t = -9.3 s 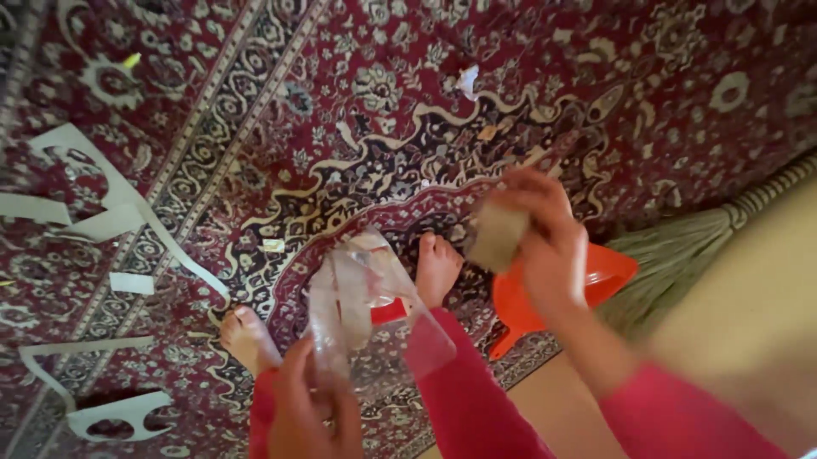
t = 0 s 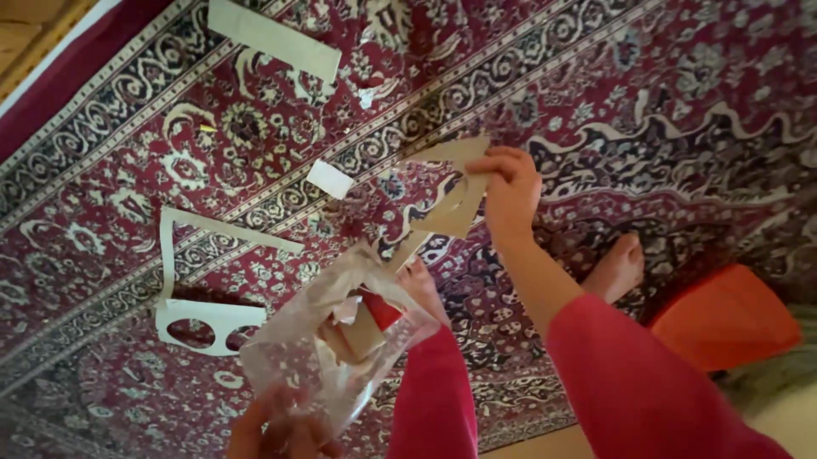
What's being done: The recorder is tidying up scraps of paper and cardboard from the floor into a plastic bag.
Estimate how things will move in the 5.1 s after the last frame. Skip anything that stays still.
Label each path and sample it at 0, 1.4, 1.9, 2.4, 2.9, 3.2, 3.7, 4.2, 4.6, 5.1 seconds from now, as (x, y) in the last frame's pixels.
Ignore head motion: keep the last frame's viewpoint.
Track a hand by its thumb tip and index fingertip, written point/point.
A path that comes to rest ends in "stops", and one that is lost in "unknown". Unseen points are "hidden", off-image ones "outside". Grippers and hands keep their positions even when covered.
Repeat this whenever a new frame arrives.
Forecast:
clear plastic bag: (334, 342) hidden hidden hidden outside outside outside outside outside outside
cardboard cutout with long thin tail: (449, 204) (422, 196) (254, 69) (367, 112) outside outside outside outside outside hidden
rectangular cardboard strip: (274, 40) (274, 40) (264, 27) (391, 29) outside outside outside outside outside hidden
right hand: (491, 174)/(474, 162) (459, 200)/(468, 192) (308, 77)/(309, 49) (381, 116)/(401, 67) outside outside outside outside outside outside

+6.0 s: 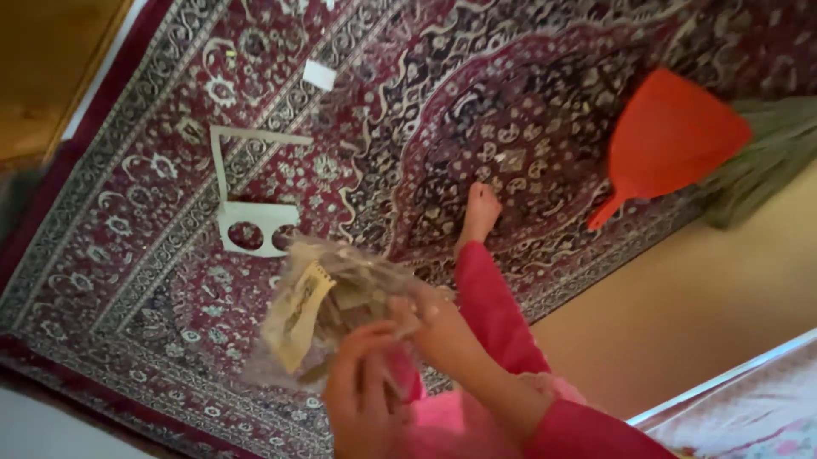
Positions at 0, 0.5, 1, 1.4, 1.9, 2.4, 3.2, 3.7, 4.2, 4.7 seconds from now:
clear plastic bag: (332, 316) (270, 339) (269, 293) (256, 291) (258, 297) (276, 298) (312, 264) (311, 246) (309, 226) (296, 242)
cardboard cutout with two round holes: (255, 223) (255, 223) (255, 223) (255, 223) (256, 217) (303, 161) (410, 98) (414, 91) (415, 119) (439, 242)
left hand: (377, 354)/(388, 340) (249, 377)/(244, 367) (276, 327)/(268, 322) (257, 308)/(254, 313) (255, 321)/(242, 321) (267, 324)/(252, 321) (295, 294)/(279, 288) unknown
right hand: (397, 305)/(401, 301) (309, 341)/(294, 310) (265, 326)/(251, 317) (256, 245)/(254, 236) (280, 140)/(279, 118) (386, 127)/(389, 104) (385, 120)/(395, 109) (410, 38)/(430, 22) (419, 66)/(433, 49) (435, 191)/(412, 182)

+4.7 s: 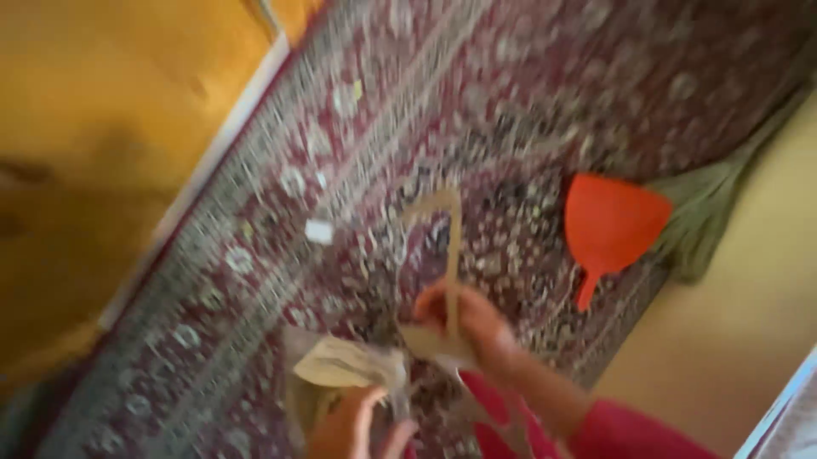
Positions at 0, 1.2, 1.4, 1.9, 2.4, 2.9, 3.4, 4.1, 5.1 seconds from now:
clear plastic bag: (342, 382) hidden hidden hidden hidden hidden hidden hidden outside
cardboard cutout with two round holes: (460, 357) hidden hidden hidden hidden hidden hidden outside outside

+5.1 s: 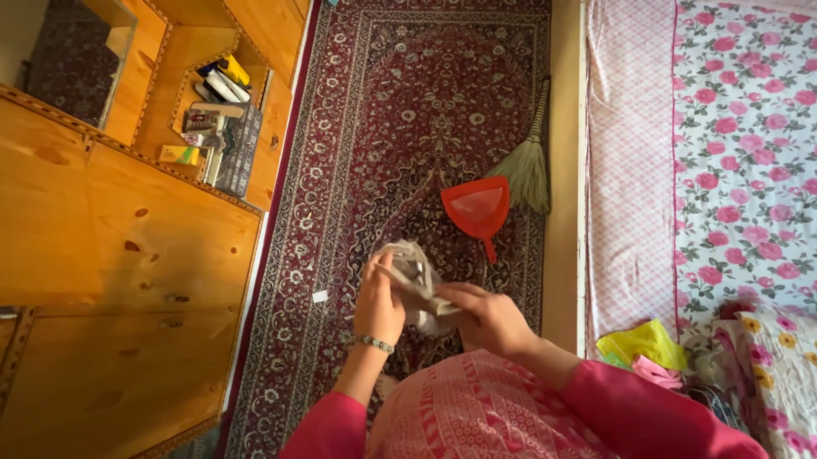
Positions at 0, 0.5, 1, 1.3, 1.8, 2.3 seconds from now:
clear plastic bag: (411, 283) (399, 275) (370, 284) (415, 267) (396, 268) (368, 275)
cardboard cutout with two round holes: (428, 300) (415, 271) (402, 276) (414, 277) (406, 274) (381, 283)
left hand: (390, 293)/(387, 252) (398, 284)/(393, 250) (406, 298)/(397, 253) (391, 295)/(384, 251) (428, 307)/(447, 277) (402, 307)/(415, 276)
right hand: (451, 311)/(439, 289) (432, 294)/(414, 263) (413, 295)/(408, 254) (445, 314)/(406, 272) (433, 295)/(409, 271) (408, 298)/(393, 301)

